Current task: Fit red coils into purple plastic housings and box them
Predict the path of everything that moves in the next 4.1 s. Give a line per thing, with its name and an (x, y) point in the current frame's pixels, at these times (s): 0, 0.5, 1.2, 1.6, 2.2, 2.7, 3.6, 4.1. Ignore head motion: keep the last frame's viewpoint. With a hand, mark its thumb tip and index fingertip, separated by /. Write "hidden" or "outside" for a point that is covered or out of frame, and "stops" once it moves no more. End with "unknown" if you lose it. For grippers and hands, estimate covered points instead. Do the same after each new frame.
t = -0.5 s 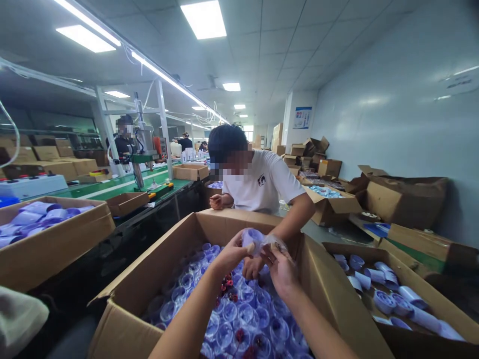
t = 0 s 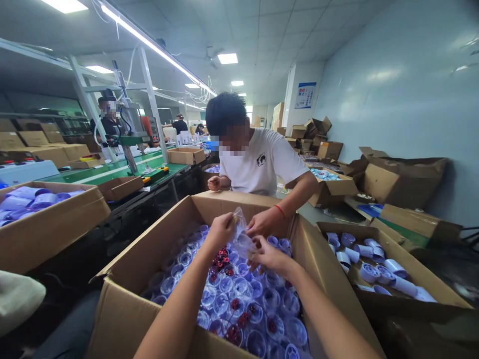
bunch of clear plastic bags: (240, 229) (249, 247) (223, 266) (226, 264) (253, 256) (232, 254) (237, 254) (231, 262)
purple plastic housing: (244, 245) (256, 263) hidden hidden hidden hidden hidden hidden
left hand: (236, 220)/(232, 229) (246, 231)/(240, 237) (238, 239)/(241, 232) (246, 232)/(246, 233) (249, 245)/(249, 242) (236, 237)/(240, 234) (247, 240)/(239, 245) (239, 238)/(241, 241)
right hand: (244, 259)/(247, 250) (266, 276)/(261, 269) (258, 234)/(265, 241) (249, 234)/(255, 238) (252, 240)/(256, 240) (260, 274)/(258, 274) (253, 256)/(258, 255) (254, 259)/(261, 260)

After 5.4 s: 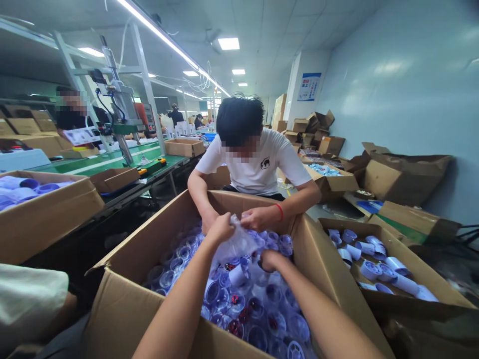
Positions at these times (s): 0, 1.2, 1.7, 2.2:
bunch of clear plastic bags: (236, 244) (241, 241) (233, 257) (239, 255)
purple plastic housing: hidden (252, 218) (266, 246) hidden
left hand: (240, 227)/(238, 226) (247, 212)/(242, 218) (253, 234)/(247, 223) (245, 234)/(248, 231)
right hand: (253, 263)/(254, 260) (255, 228)/(254, 224) (260, 231)/(269, 236) unknown

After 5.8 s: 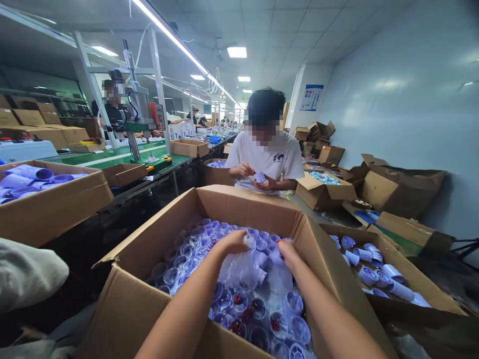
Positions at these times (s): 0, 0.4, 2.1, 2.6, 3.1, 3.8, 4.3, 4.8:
bunch of clear plastic bags: (241, 268) (247, 256) (241, 258) (244, 251) (240, 253) (239, 254) (241, 248) (239, 261)
purple plastic housing: hidden hidden hidden hidden hidden (256, 219) (257, 231) hidden
left hand: (244, 250)/(248, 241) (256, 235)/(255, 222) (243, 239)/(245, 237) (248, 229)/(249, 229) (242, 230)/(243, 233) (244, 233)/(246, 228) (249, 226)/(243, 231) (249, 245)/(243, 245)

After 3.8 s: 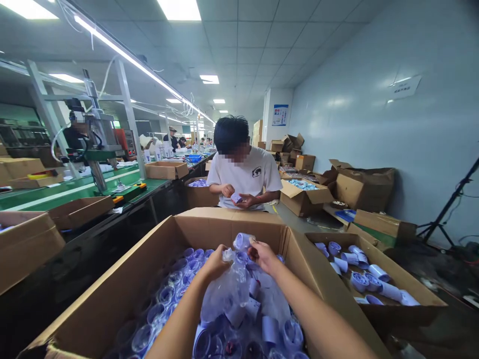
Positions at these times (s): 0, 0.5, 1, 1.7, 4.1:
bunch of clear plastic bags: (227, 289) (228, 283) (225, 302) (228, 294) (219, 305)
purple plastic housing: (242, 242) (244, 257) hidden hidden hidden
left hand: (231, 262)/(232, 254) (234, 253)/(228, 260) (235, 278)/(229, 279) (236, 269)/(235, 261) (235, 267)/(233, 271)
right hand: (248, 242)/(249, 249) (256, 239)/(251, 246) (260, 277)/(262, 263) (249, 238)/(252, 242) unknown

